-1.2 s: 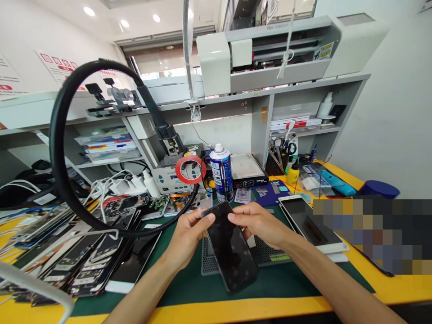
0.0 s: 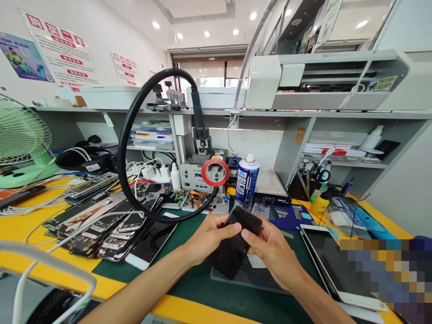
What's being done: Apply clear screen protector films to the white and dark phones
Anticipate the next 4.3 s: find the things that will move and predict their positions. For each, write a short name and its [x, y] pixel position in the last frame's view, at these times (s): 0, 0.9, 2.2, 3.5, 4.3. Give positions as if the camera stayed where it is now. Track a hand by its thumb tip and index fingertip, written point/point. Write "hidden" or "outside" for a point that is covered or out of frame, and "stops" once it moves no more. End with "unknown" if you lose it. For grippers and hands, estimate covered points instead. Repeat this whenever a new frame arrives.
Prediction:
left hand: [241, 226]/[247, 230] [233, 213]/[243, 225] [232, 213]/[238, 223] [235, 223]/[239, 233] [242, 235]/[244, 231]

